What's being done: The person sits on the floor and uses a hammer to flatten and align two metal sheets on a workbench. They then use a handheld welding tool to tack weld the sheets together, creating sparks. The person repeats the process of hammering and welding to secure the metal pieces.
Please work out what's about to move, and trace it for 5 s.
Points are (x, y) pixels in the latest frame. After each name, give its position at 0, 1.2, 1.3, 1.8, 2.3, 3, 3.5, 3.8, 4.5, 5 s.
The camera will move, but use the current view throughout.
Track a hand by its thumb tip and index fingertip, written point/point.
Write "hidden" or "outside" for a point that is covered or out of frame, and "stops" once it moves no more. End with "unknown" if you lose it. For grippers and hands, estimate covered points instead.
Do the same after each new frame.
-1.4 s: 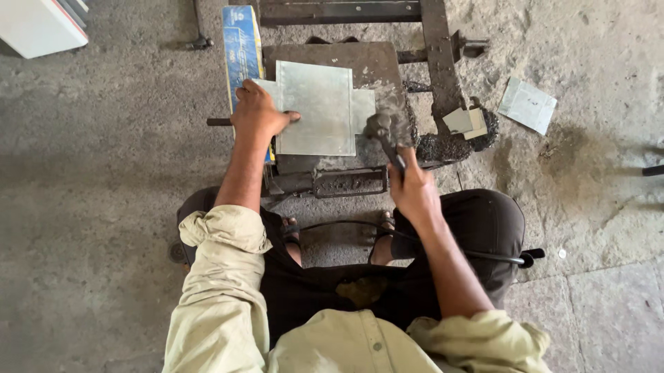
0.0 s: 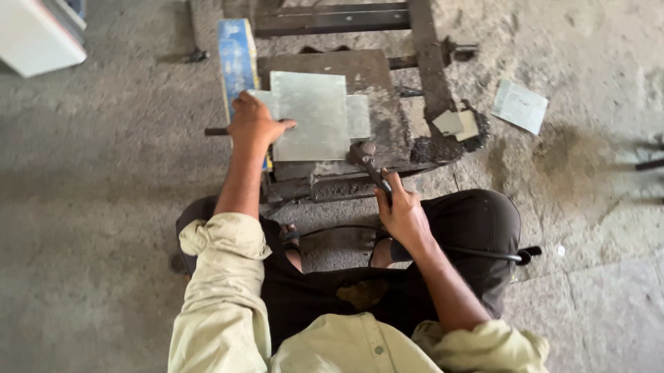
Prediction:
large galvanized metal sheet with side tabs: (309, 116) (304, 134) (302, 133) (311, 128) (308, 128) (310, 131) (301, 125) (302, 122) (295, 114) (298, 115)
hammer with long metal handle: (381, 183) (439, 106) stops
small square metal piece: (448, 122) (448, 122) (448, 117) (461, 118) (369, 147) (373, 146) (362, 144) (360, 144) (356, 145) (351, 143)
left hand: (294, 126)/(240, 96) (291, 142)/(267, 99) (291, 144)/(267, 95) (286, 153)/(261, 101) (301, 153)/(271, 100) (270, 168)/(250, 110) (261, 159)/(248, 98) (259, 156)/(248, 98) (273, 143)/(245, 86) (275, 143)/(246, 87)
right hand: (378, 191)/(386, 175) (450, 112)/(451, 104) (445, 124)/(449, 109) (460, 116)/(463, 105) (369, 141)/(365, 137) (364, 164)/(360, 144) (362, 154)/(363, 142) (363, 157)/(363, 145) (367, 154)/(361, 148) (363, 151)/(358, 147)

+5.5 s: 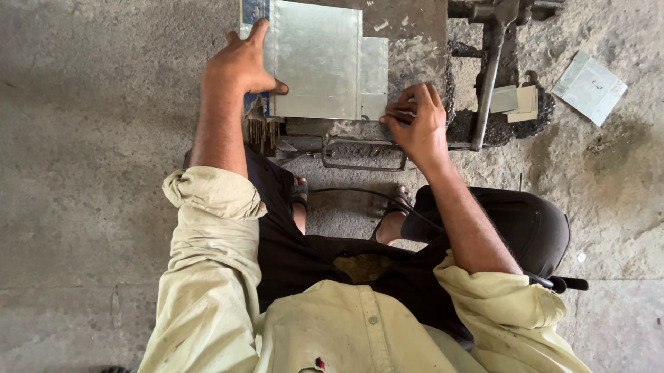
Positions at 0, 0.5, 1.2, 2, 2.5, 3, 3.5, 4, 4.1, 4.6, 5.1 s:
large galvanized metal sheet with side tabs: (316, 62) (315, 64) (317, 59) (313, 62) (314, 52) (313, 45) (322, 49) (315, 50) stops
black welding electrode holder with rod: (564, 284) (564, 284) (564, 284) (561, 266) (612, 228) (577, 199) (575, 203) (575, 202) (573, 203) (566, 197) (556, 188)
left hand: (284, 94)/(257, 17) (281, 96)/(258, 20) (284, 92)/(260, 16) (282, 92)/(256, 15) (283, 84)/(262, 3) (284, 77)/outside (290, 81)/(267, 0) (285, 81)/(265, 0) (286, 82)/(265, 1) (283, 82)/outside (283, 83)/(264, 8)
right hand: (386, 115)/(401, 102) (384, 118)/(400, 102) outside/(649, 233) (567, 266)/(557, 252) (553, 212)/(652, 241) (517, 191)/(608, 200) (522, 194)/(609, 202) (520, 193)/(616, 200) (519, 194)/(616, 200) (515, 192)/(606, 196) (509, 185)/(596, 184)

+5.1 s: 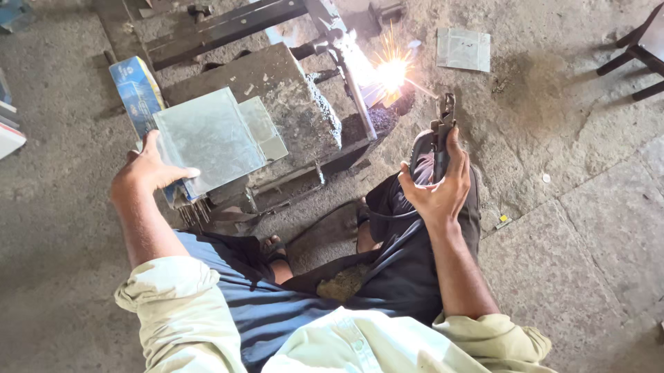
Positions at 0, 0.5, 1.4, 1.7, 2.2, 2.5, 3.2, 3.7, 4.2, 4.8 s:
black welding electrode holder with rod: (436, 151) (441, 151) (376, 198) (349, 211) (347, 209) (342, 211) (339, 213) (339, 213) (340, 213) (359, 207)
right hand: (408, 166)/(459, 134) (409, 163)/(463, 132) (354, 218)/(392, 177) (334, 231)/(352, 191) (333, 229)/(349, 189) (329, 230)/(344, 190) (325, 231)/(337, 191) (327, 232)/(338, 191) (328, 232)/(339, 193) (338, 230)/(368, 186)

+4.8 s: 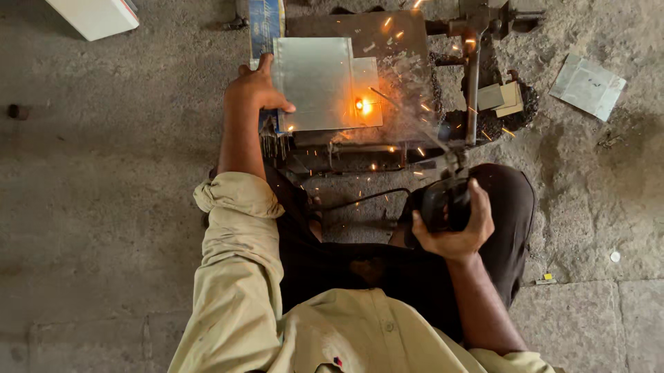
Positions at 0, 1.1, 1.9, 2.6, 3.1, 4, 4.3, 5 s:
black welding electrode holder with rod: (449, 199) (436, 217) (440, 218) (462, 199) (456, 198) (450, 198) stops
right hand: (417, 212)/(475, 183) (417, 235)/(463, 206) (419, 237)/(470, 207) (430, 216)/(495, 188) (428, 215)/(485, 185) (423, 215)/(476, 184) stops

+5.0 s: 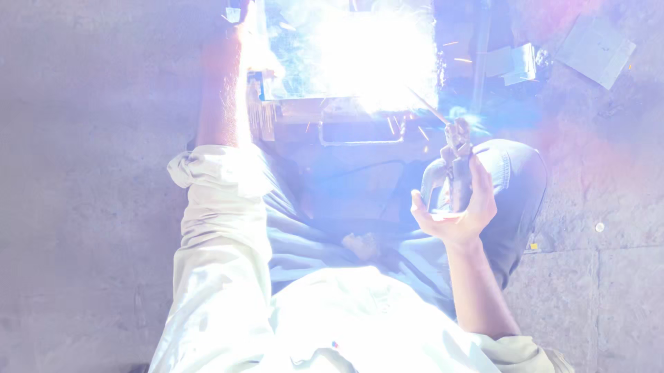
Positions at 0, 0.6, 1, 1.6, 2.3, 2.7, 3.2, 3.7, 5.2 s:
large galvanized metal sheet with side tabs: (302, 45) (304, 42) (304, 42) (304, 41) (308, 40) (309, 37) (309, 34) (308, 45) (306, 32)
hammer with long metal handle: (480, 48) (480, 48) (480, 48) (480, 48) (480, 48) (480, 48) (480, 48) (492, 49) (371, 79)
small square metal piece: (369, 82) (369, 82) (369, 82) (369, 82) (369, 82) (369, 82) (369, 82) (369, 82) (361, 71)
black welding electrode holder with rod: (450, 177) (461, 178) (453, 176) (452, 175) (521, 181) (587, 211) (589, 269) stops
left hand: (273, 75)/outside (274, 73)/outside (273, 73)/outside (275, 73)/outside (278, 72)/outside (279, 73)/outside (281, 73)/outside (275, 77)/(251, 7) (288, 69)/outside
right hand: (416, 189)/(477, 160) (423, 191)/(490, 163) (419, 190)/(481, 161) (418, 189)/(479, 158) (479, 188)/(570, 174) (638, 231)/(608, 203) (590, 142)/(587, 135) (489, 43)/(511, 43) (417, 76)/(427, 42)

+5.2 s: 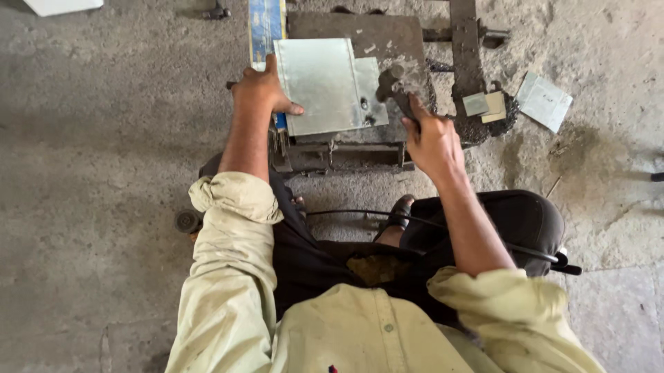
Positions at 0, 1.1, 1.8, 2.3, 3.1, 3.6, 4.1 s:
hammer with long metal handle: (408, 110) (406, 127) (401, 120) (407, 116) (396, 145) (400, 123) (421, 73)
right hand: (412, 122)/(419, 98) (409, 124)/(419, 101) (402, 125)/(414, 101) (404, 126)/(413, 104) (395, 149)/(404, 124) (398, 129)/(407, 106) (414, 74)/(418, 67)

